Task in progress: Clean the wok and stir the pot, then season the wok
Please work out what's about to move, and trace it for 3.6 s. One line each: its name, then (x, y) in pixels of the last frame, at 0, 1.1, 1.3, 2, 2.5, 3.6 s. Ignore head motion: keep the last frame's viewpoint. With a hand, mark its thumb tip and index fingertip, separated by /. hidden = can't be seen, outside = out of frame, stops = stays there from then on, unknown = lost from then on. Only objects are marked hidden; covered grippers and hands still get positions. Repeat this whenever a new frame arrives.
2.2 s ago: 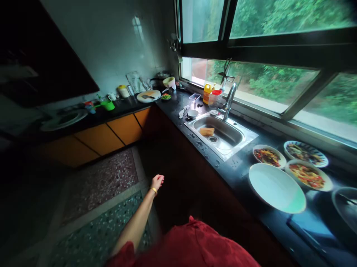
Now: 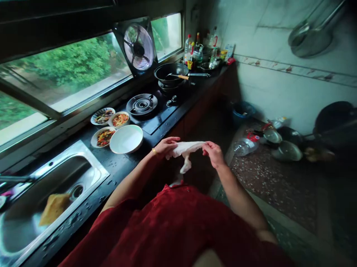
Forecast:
white paper towel: (187, 149) (168, 85) (158, 68) (160, 62) (151, 48) hidden
metal spatula with wooden handle: (177, 76) (177, 68) (180, 68) (186, 72) (183, 63) (189, 51)
left hand: (179, 145)/(181, 140) (165, 89)/(167, 94) (161, 75)/(160, 78) (161, 66)/(162, 69) (158, 52)/(157, 52) unknown
right hand: (200, 144)/(200, 147) (179, 78)/(180, 80) (190, 85)/(189, 87) (201, 89)/(198, 90) (193, 82)/(188, 88) (199, 74)/(197, 77)

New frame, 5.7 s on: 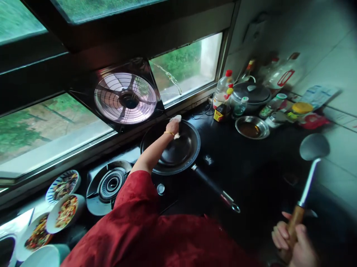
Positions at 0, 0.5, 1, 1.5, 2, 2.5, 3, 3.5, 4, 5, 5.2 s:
white paper towel: (176, 123) (198, 142) (155, 150) (174, 119) (167, 121) (162, 127) (156, 133) (158, 157) (170, 134) (165, 139) (188, 160)
metal spatula with wooden handle: (306, 191) (309, 183) (265, 171) (215, 172) (218, 170) (217, 167) (218, 168) (219, 167) (220, 168) (214, 162) (211, 159)
left hand: (176, 123)/(178, 121) (195, 144)/(198, 145) (155, 147)/(156, 146) (170, 119)/(173, 117) (162, 125)/(165, 124) unknown
right hand: (298, 223)/(283, 214) (308, 209)/(292, 202) (266, 201)/(259, 197) (224, 209)/(219, 197) (219, 215)/(218, 200) (218, 213)/(217, 198) (220, 213)/(219, 197) (220, 210)/(220, 196) (221, 208)/(220, 195) (218, 201)/(217, 186) (218, 195)/(215, 181)

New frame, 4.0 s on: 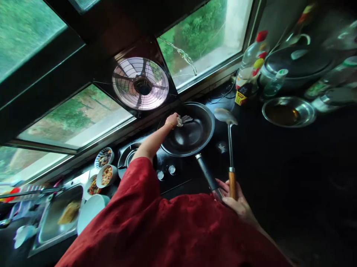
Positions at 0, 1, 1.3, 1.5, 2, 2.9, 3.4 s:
white paper towel: (182, 120) (177, 124) (196, 146) (173, 168) (150, 223) (149, 177) (171, 178)
metal spatula with wooden handle: (231, 157) (225, 150) (223, 147) (213, 149) (196, 144) stops
black wok with long handle: (187, 129) (187, 129) (187, 129) (187, 129) (184, 131) (176, 137) (175, 136)
left hand: (179, 119)/(179, 118) (176, 128)/(176, 123) (191, 148)/(194, 147) (167, 173)/(169, 173) (147, 222)/(147, 220) (149, 176)/(151, 172) (181, 184)/(181, 180)
right hand: (223, 195)/(226, 183) (221, 188)/(224, 175) (223, 183)/(222, 170) (222, 171)/(216, 162) unknown

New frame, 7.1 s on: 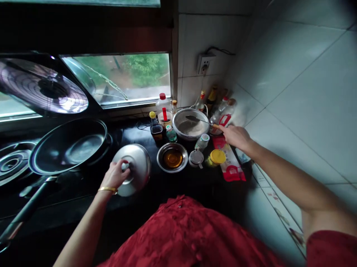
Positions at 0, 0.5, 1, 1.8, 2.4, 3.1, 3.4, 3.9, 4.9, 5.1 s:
metal spatula with wooden handle: (210, 124) (208, 125) (211, 127) (205, 133) (201, 133) (218, 127) (177, 131) (91, 140) (218, 126) (251, 124)
round metal pot lid: (131, 169) (132, 174) (131, 174) (132, 176) (130, 179) (137, 183) (130, 192) (92, 228) (144, 163) (192, 123)
left hand: (128, 169)/(127, 162) (131, 173)/(130, 169) (130, 173)/(129, 168) (129, 175)/(128, 170) (127, 177)/(126, 173) (133, 183)/(132, 177) (125, 192)/(125, 184) (82, 233)/(85, 223) (138, 163)/(142, 150) (191, 120)/(194, 116)
right hand: (224, 134)/(219, 127) (219, 133)/(218, 132) (219, 133)/(218, 130) (214, 137)/(212, 136) (213, 135)/(210, 137) (242, 134)/(235, 132) unknown

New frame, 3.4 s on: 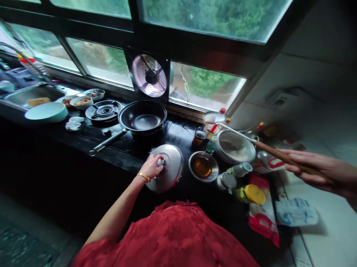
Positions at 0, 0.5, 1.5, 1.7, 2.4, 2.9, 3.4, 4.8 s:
metal spatula with wooden handle: (227, 142) (165, 117) (279, 158) (326, 175) (319, 183) (192, 129) (149, 127) (154, 127)
round metal pot lid: (164, 168) (131, 176) (191, 153) (241, 143) stops
left hand: (161, 166)/(163, 161) (125, 175)/(128, 170) (189, 150)/(195, 142) (244, 141)/(247, 138) unknown

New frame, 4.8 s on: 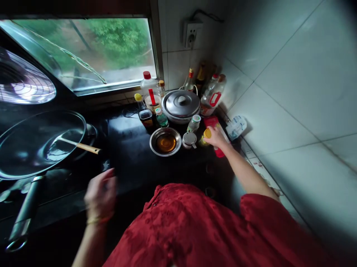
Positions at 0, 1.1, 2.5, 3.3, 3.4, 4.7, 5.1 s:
clear jar with yellow-green label: (205, 139) (220, 158) (207, 138) stops
yellow jar lid: (208, 133) (233, 133) (220, 136) (220, 136) (220, 136) hidden hidden
small flip-top salt jar: (189, 140) (189, 140) (192, 147) (126, 190) (119, 194) (71, 204) (67, 203)
small seasoning spoon: hidden hidden (205, 141) (116, 201) (108, 206) (61, 198) (58, 199)
left hand: (119, 182)/(117, 174) (220, 163)/(225, 148) (194, 150)/(195, 156) (134, 212)/(137, 205) (127, 217)/(129, 207) (75, 225)/(80, 218) (71, 225)/(77, 219)
right hand: (205, 138)/(208, 127) (231, 139)/(223, 125) (208, 141)/(204, 142) (127, 198)/(118, 204) (117, 205)/(111, 212) (62, 187)/(71, 186) (58, 190)/(67, 188)

